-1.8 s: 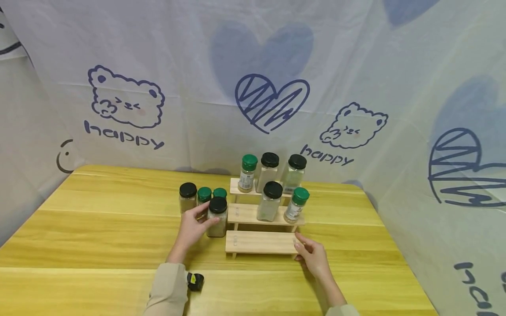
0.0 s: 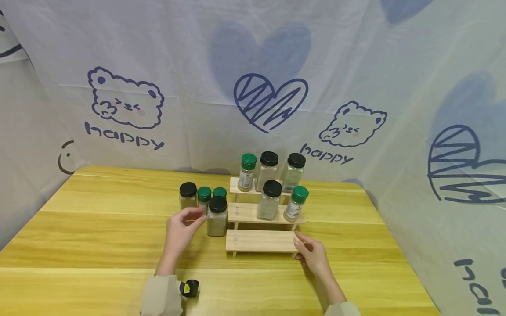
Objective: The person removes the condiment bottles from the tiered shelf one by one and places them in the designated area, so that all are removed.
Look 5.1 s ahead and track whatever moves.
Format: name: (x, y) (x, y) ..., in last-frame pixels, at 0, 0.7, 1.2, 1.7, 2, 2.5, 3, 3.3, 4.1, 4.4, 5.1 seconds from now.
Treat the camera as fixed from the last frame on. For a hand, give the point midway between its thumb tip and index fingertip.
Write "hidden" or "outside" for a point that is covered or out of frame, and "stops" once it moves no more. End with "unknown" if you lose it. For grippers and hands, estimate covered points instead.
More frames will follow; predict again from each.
square glass spice jar with black lid: (270, 200) (270, 200) (270, 200) (270, 200) (270, 200) (270, 200) (270, 201) (269, 200) (267, 201) (263, 202) (252, 208)
left hand: (206, 211) (213, 210) (224, 210) (242, 207) (251, 201) (264, 191) (269, 190) (270, 190) (268, 191) (263, 192) (254, 197)

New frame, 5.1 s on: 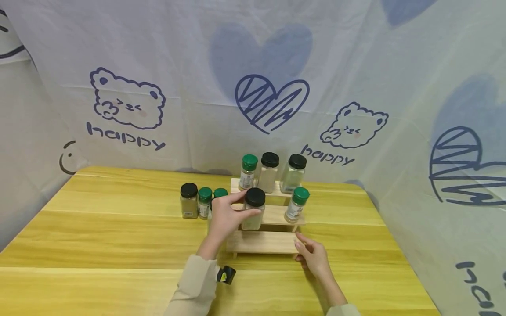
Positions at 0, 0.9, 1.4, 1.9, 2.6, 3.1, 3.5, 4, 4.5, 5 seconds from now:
square glass spice jar with black lid: (253, 209) (236, 220) (228, 224) (216, 228) (200, 226) (197, 221) stops
left hand: (255, 198) (238, 208) (229, 213) (218, 215) (202, 215) (199, 211) (200, 210) (199, 208) (197, 209) (191, 210)

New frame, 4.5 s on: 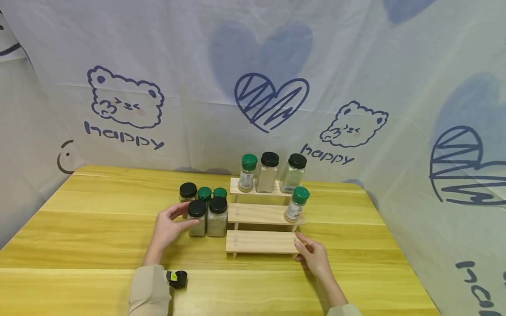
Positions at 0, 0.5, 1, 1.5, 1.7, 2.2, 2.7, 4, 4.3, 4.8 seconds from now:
left hand: (197, 209) (190, 210) (190, 211) (198, 211) (206, 213) (223, 215) (246, 216) (275, 202) (284, 196) (293, 195)

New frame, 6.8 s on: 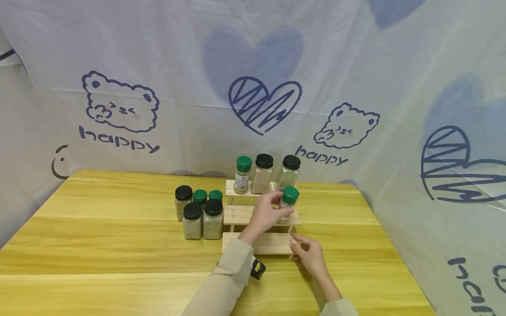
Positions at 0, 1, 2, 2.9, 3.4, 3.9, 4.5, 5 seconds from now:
small spice bottle with green cap: (287, 204) (271, 211) (246, 216) (220, 219) (206, 225) (191, 228) (173, 227) (171, 222)
left hand: (288, 200) (272, 205) (249, 211) (224, 214) (209, 219) (195, 223) (179, 222) (175, 216)

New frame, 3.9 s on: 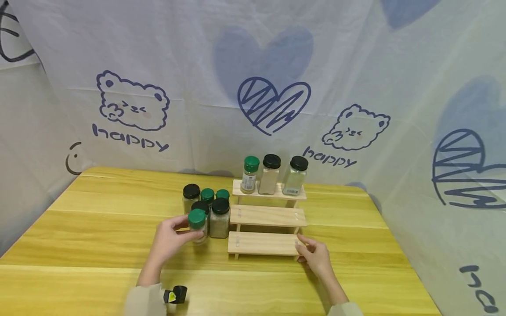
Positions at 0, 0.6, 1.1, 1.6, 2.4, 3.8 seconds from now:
small spice bottle with green cap: (198, 226) (181, 225) (179, 219) (183, 218) stops
left hand: (202, 222) (186, 220) (183, 213) (187, 212) (181, 209) (185, 213)

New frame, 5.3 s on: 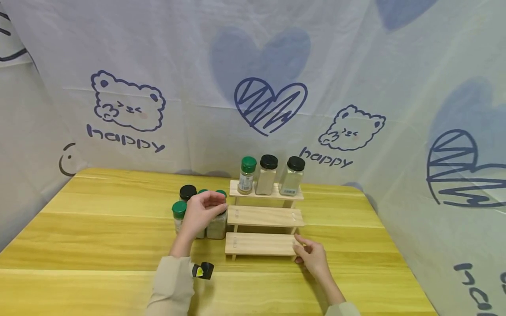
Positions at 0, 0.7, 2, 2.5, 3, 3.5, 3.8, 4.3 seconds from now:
small spice bottle with green cap: (247, 176) (247, 176) (247, 176) (245, 176) (243, 182) (240, 189) (238, 194) (233, 204)
left hand: (226, 199) (242, 177) (247, 177) (246, 178) (245, 184) (241, 190) (239, 196) (234, 204)

